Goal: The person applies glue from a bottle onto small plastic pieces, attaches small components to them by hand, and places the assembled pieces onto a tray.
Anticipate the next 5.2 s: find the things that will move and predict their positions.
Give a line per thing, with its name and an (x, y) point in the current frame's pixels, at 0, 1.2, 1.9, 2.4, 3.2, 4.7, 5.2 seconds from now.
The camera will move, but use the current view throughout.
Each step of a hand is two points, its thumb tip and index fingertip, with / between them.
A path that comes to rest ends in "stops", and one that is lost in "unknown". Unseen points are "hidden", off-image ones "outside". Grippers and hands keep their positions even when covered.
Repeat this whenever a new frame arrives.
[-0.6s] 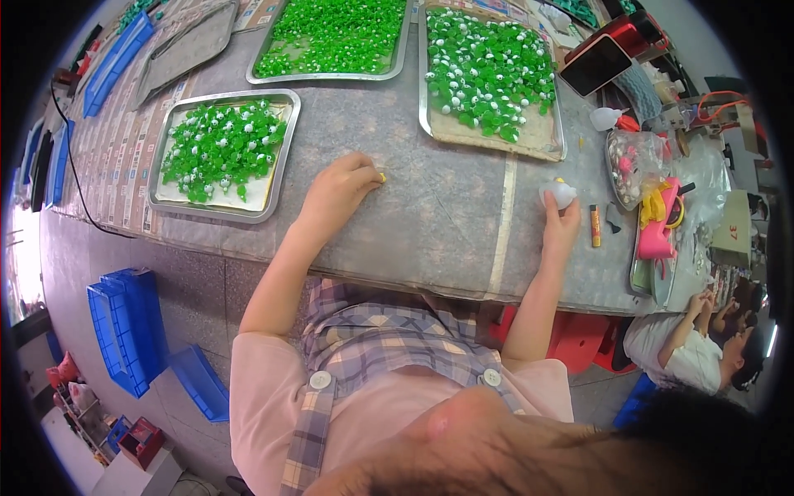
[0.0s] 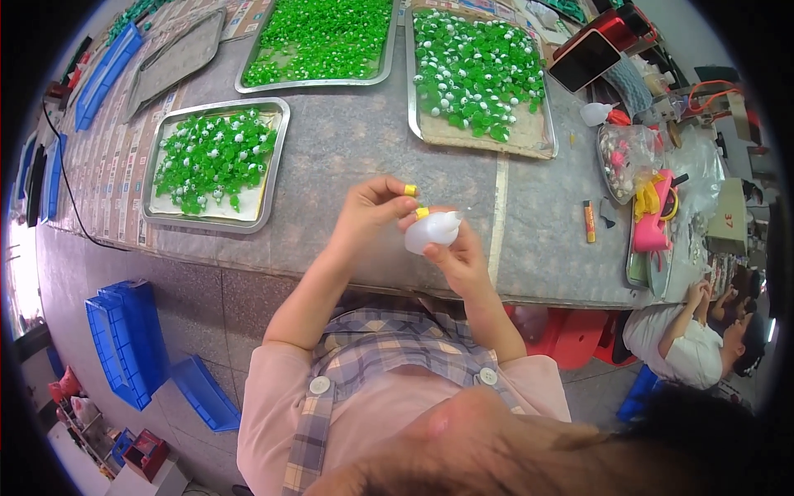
translucent white glue bottle: (432, 231) (496, 234) (501, 232) (501, 235) (553, 181) (552, 190) (552, 190)
small green plastic piece: hidden (414, 210) (415, 208) (412, 206) (393, 192) (422, 212) (423, 216)
left hand: (409, 197)/(408, 194) (405, 204)/(407, 205) (406, 203)/(403, 214) (406, 208)/(405, 200) (388, 196)/(389, 187) (414, 210)/(416, 205) (415, 213)/(416, 207)
right hand: (428, 244)/(425, 216) (485, 241)/(512, 222) (493, 237)/(516, 221) (500, 240)/(516, 224) (544, 187)/(557, 173) (434, 223)/(431, 203) (437, 224)/(431, 211)

